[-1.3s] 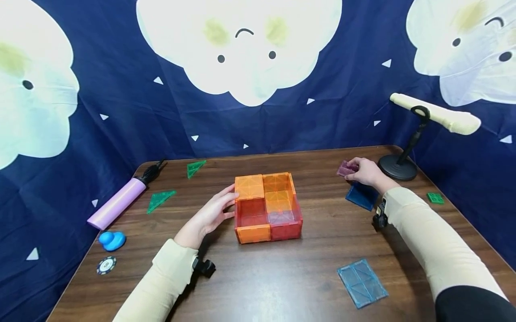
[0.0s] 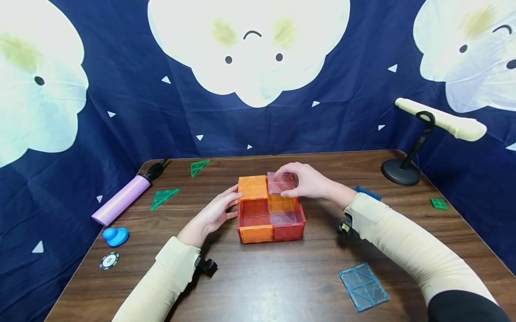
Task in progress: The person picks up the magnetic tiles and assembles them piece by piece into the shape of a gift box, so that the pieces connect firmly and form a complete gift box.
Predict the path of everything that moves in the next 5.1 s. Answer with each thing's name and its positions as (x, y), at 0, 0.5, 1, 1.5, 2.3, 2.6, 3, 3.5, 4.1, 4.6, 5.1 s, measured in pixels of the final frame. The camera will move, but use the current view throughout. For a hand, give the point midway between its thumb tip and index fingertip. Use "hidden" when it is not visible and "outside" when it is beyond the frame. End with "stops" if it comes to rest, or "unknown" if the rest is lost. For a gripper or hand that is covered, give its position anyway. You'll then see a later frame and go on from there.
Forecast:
dark blue square magnetic tile: (368, 194) (368, 194) (366, 200) (364, 200) (300, 192) (268, 202) (253, 212) stops
light blue square magnetic tile: (364, 287) (364, 287) (364, 287) (364, 287) (364, 287) (364, 287) (364, 287) (364, 287) (364, 289) (339, 235) (335, 230)
right hand: (272, 187) (298, 177) (358, 202) (356, 203) (293, 196) (260, 209) (245, 218) (250, 220) (340, 269) (327, 223) (326, 234)

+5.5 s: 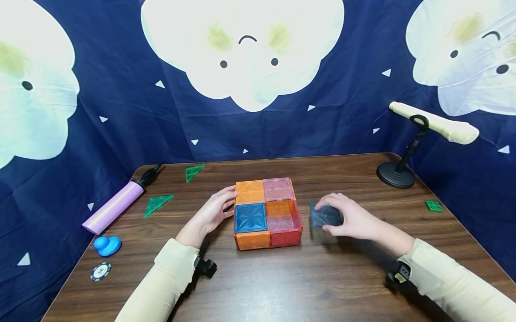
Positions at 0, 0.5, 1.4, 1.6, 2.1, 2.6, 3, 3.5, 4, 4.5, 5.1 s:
orange and red magnetic tile box: (268, 215) (268, 215) (268, 215) (272, 213) (272, 212) (273, 212) (281, 212) stops
purple square magnetic tile: (278, 190) (278, 190) (279, 189) (277, 186) (266, 185) (266, 185) (263, 189) (267, 185) stops
dark blue square magnetic tile: (251, 217) (251, 217) (253, 219) (261, 220) (283, 218) (286, 216) (297, 212) stops
light blue square magnetic tile: (326, 216) (293, 214) (282, 214) (289, 208) (292, 193) (292, 191) (292, 187) stops
green triangular magnetic tile: (157, 204) (157, 204) (157, 204) (157, 204) (157, 204) (157, 204) (157, 204) (168, 198) (193, 206) (228, 217) (222, 216)
left hand: (229, 190) (230, 190) (231, 190) (228, 195) (224, 206) (236, 205) (235, 213) (163, 200) (185, 217) (216, 224) (212, 217)
right hand: (313, 220) (280, 220) (275, 228) (286, 218) (305, 204) (295, 223) (301, 215) stops

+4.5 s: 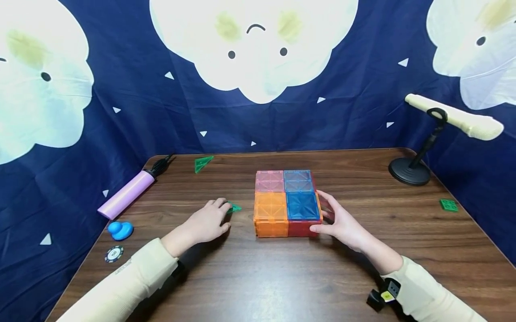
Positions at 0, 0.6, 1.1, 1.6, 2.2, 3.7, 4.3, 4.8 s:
green triangular magnetic tile: (234, 208) (228, 208) (237, 180) (271, 186) stops
green triangular magnetic tile: (202, 163) (202, 163) (202, 163) (202, 163) (202, 163) (226, 189) (225, 197) (242, 170)
left hand: (223, 215) (218, 208) (229, 182) (262, 186) (264, 186) (222, 205) (214, 196) (229, 170)

